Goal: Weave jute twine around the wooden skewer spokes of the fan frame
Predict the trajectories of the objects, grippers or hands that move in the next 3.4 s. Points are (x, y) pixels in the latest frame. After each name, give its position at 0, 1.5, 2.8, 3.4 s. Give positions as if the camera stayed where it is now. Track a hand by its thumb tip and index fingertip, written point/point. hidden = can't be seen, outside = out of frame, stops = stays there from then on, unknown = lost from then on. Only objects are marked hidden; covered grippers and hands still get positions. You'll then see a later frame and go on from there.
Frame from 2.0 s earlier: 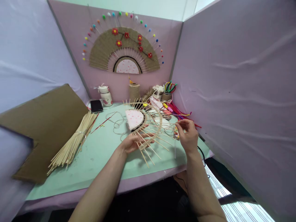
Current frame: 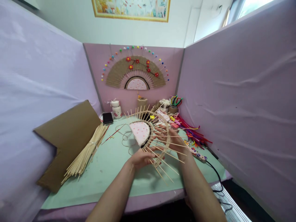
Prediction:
fan frame with wooden skewer spokes: (152, 136) (144, 142) (143, 146) (144, 146)
jute twine strand: (170, 131) (163, 136) (171, 142) (163, 136)
left hand: (155, 156)/(157, 137) (134, 138)/(137, 135) (133, 141)/(135, 138) (133, 141)/(138, 140)
right hand: (167, 128)/(161, 128) (161, 134)/(161, 135) (169, 138)/(172, 147) (161, 135)/(160, 137)

